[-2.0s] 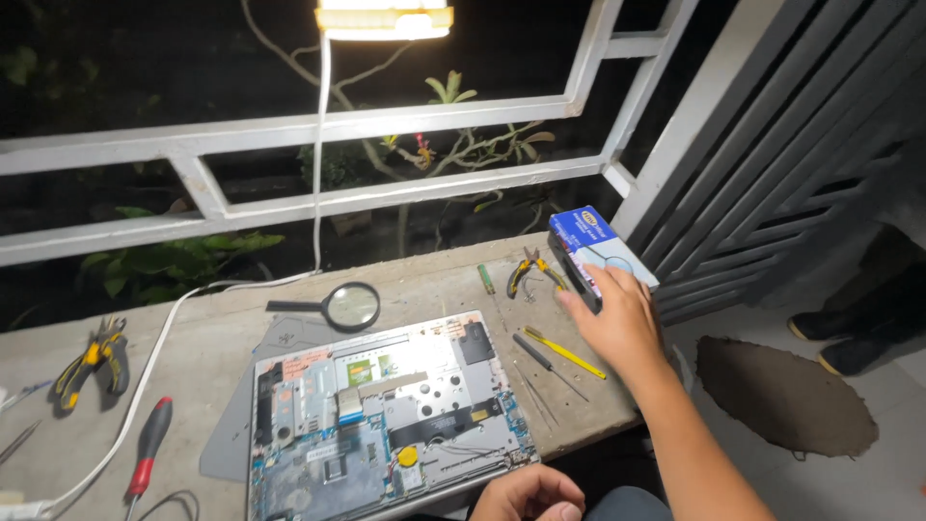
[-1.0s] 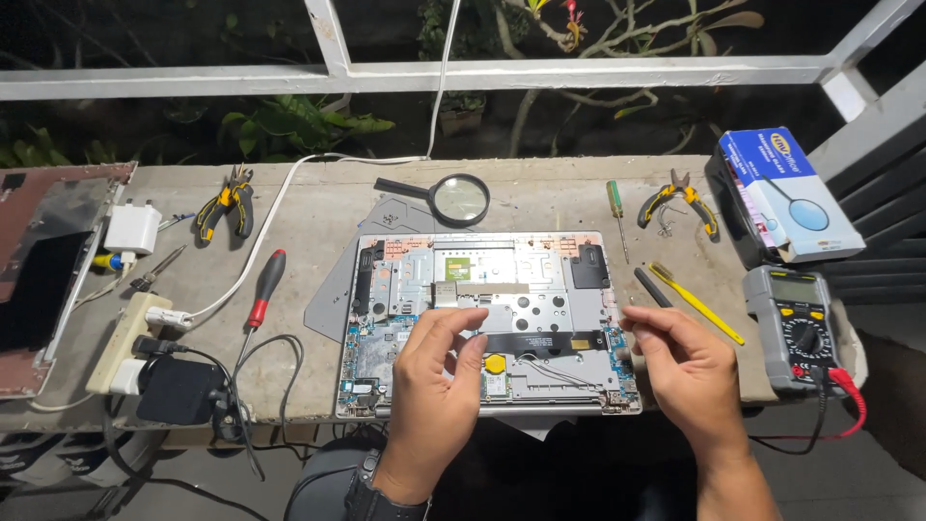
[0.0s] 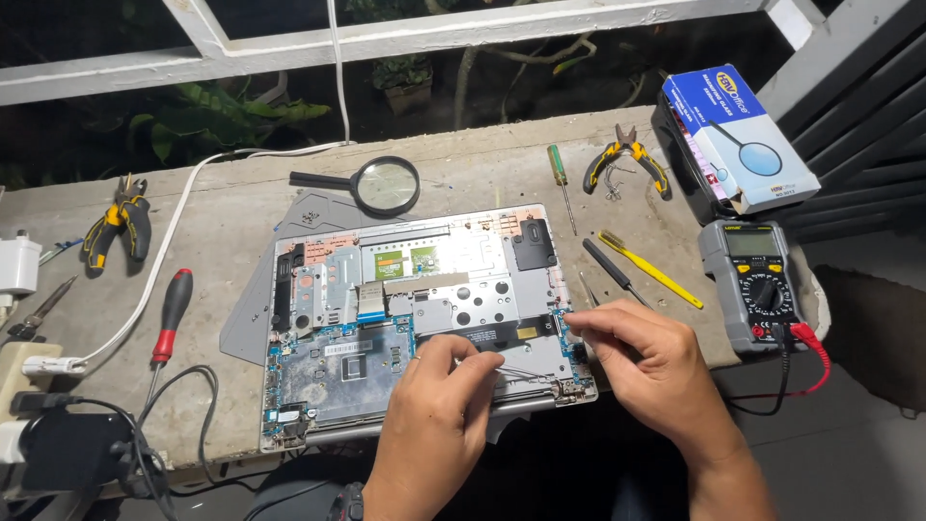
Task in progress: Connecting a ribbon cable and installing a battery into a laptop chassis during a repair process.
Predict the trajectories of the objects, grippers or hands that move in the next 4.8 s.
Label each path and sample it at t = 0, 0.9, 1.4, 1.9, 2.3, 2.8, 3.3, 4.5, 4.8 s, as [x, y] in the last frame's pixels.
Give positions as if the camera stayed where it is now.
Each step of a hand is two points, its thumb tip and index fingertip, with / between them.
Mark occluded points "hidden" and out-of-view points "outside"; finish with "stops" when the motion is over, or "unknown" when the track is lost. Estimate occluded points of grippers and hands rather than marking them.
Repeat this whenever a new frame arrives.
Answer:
thin black antenna wires: [524, 375] [533, 374] [540, 364] [507, 377] [502, 376] [527, 377] [536, 381] stops
left hand: [493, 377]/[496, 362] [508, 363]/[510, 363] [517, 359]/[522, 335] [604, 503]/[606, 477] [593, 513]/[597, 469] [508, 389]/[511, 383] [514, 383]/[502, 396] [528, 381]/[513, 400] [522, 384]/[502, 411]
right hand: [592, 338]/[568, 324] [578, 364]/[563, 353] [563, 383]/[542, 355] [551, 377]/[530, 354] [552, 387]/[530, 355] [553, 380]/[525, 355] [570, 366]/[544, 353] [566, 396]/[548, 389] [572, 392]/[552, 394]

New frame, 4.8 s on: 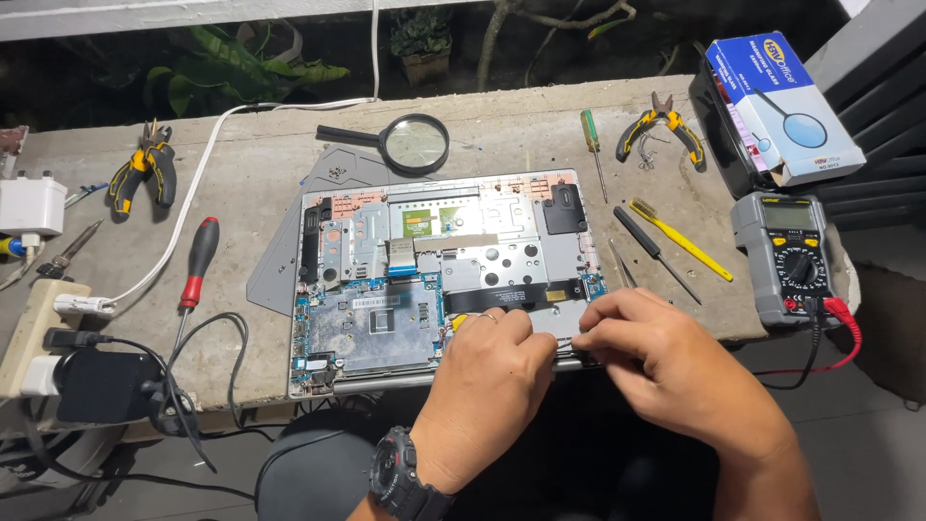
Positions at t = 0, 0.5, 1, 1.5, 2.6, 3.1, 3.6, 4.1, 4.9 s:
thin black antenna wires: [564, 347] [562, 346] [539, 347] [532, 344] [540, 349] [533, 349] [516, 347] [508, 349] [509, 351]
left hand: [550, 345]/[528, 370] [543, 349]/[523, 373] [517, 340]/[513, 345] [514, 337]/[504, 346] [529, 344]/[517, 354] [519, 349]/[504, 366] [501, 347]/[494, 356] [491, 347]/[486, 360] [498, 342]/[484, 346]
right hand: [600, 354]/[579, 355] [603, 348]/[573, 342] [588, 361]/[558, 353] [577, 359]/[546, 351] [562, 358]/[543, 353] [569, 354]/[533, 348] [561, 362]/[533, 358] [556, 359]/[521, 351] [552, 358]/[521, 357]

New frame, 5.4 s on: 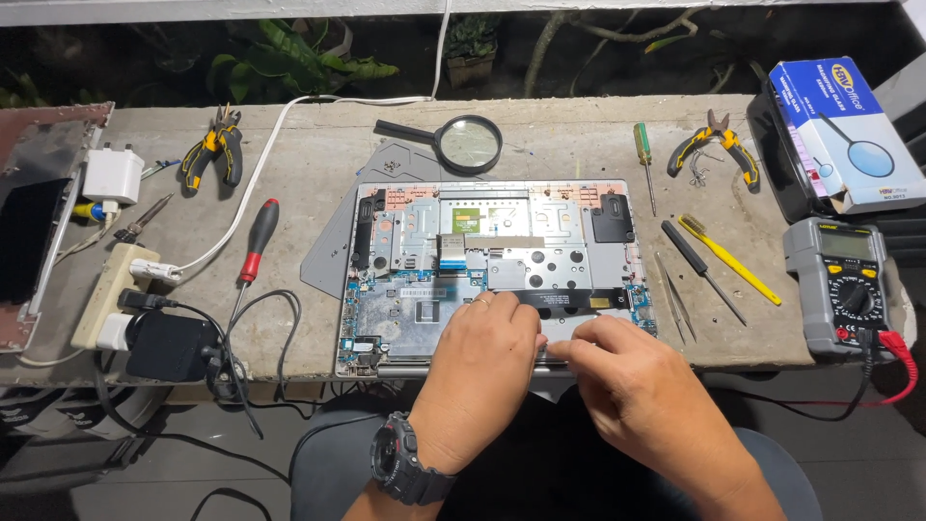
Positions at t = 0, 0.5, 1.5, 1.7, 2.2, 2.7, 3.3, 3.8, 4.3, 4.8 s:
metal tweezers: [674, 297] [674, 297] [674, 297] [674, 297] [674, 297] [674, 297] [674, 297] [674, 297] [675, 280] [560, 321]
left hand: [537, 337]/[523, 344] [536, 342]/[520, 348] [535, 340]/[515, 350] [534, 338]/[516, 349] [537, 340]/[520, 349] [507, 304]/[514, 301] [516, 306]/[511, 318] [469, 270]/[473, 262] [468, 272]/[470, 261] [462, 279]/[468, 278]
right hand: [584, 367]/[553, 354] [580, 368]/[557, 360] [586, 366]/[548, 351] [576, 368]/[551, 349] [590, 363]/[566, 365] [596, 342]/[578, 332] [677, 295]/[658, 281] [667, 303]/[672, 280] [676, 299]/[661, 286] [563, 342]/[560, 320]

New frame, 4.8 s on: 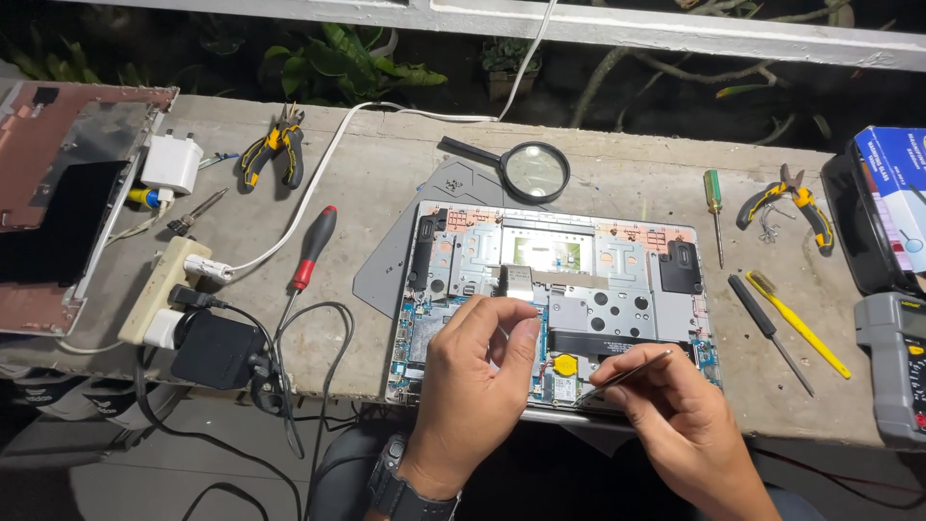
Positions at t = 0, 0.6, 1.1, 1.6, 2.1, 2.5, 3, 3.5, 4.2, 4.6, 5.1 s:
metal tweezers: [625, 376] [621, 378] [621, 381] [624, 379] [620, 379] [642, 366] [632, 371] [627, 376] [628, 375] [628, 374] [672, 360]
left hand: [532, 323]/[536, 322] [541, 331]/[545, 330] [548, 337]/[551, 340] [566, 369]/[569, 368] [567, 393]/[553, 391] stops
right hand: [616, 392]/[615, 370] [608, 395]/[607, 375] [609, 392]/[604, 377] [612, 393]/[600, 382] [606, 392]/[598, 380] [617, 385]/[617, 367] [612, 389]/[611, 369] [606, 388]/[601, 378] [611, 390]/[602, 375] [611, 387]/[603, 375] [638, 373]/[649, 360]

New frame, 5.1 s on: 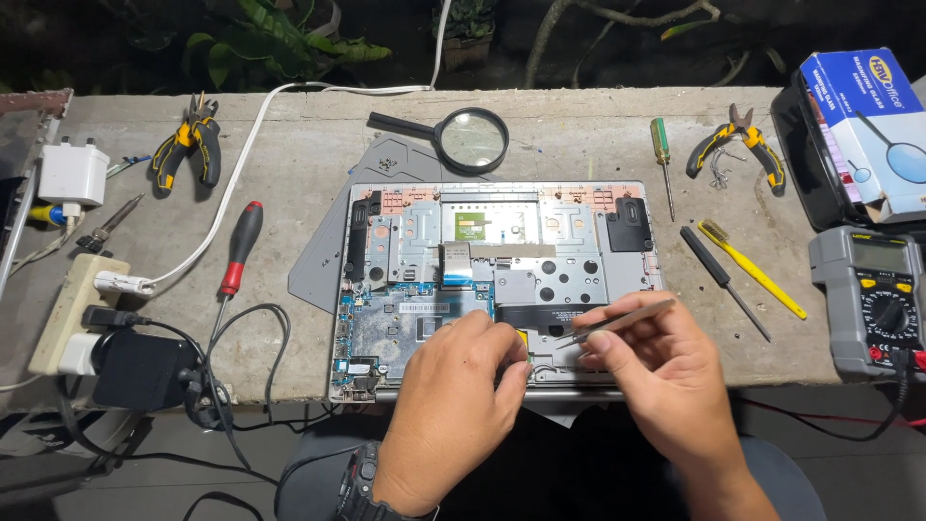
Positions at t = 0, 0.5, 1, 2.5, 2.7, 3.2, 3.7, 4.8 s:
metal tweezers: [616, 323] [597, 348] [595, 344] [589, 345] [598, 351] [588, 355] [607, 340] [578, 346]
right hand: [592, 338]/[602, 324] [572, 363]/[586, 346] [568, 357]/[584, 343] [574, 362]/[584, 341] [583, 368]/[589, 347] [581, 368]/[580, 345] [591, 354]/[592, 339] [573, 357]/[567, 344]

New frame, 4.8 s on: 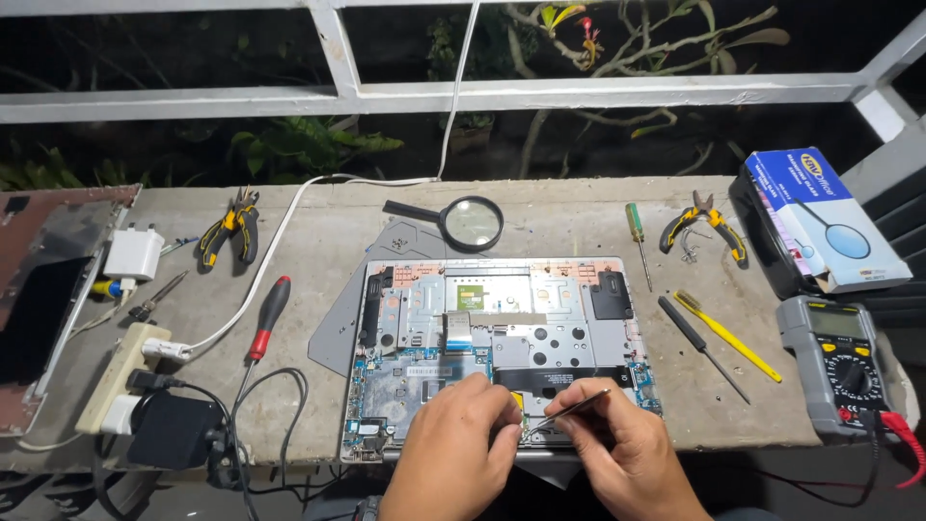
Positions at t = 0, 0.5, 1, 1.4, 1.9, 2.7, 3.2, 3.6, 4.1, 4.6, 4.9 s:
left hand: [509, 426]/[509, 429] [511, 426]/[509, 429] [510, 426]/[509, 431] [512, 428]/[511, 431] [519, 432]/[513, 442] [528, 450]/[522, 455] [532, 448]/[530, 456] [530, 450]/[529, 458] [523, 434]/[521, 445] [518, 415]/[521, 422] [515, 412]/[520, 420]

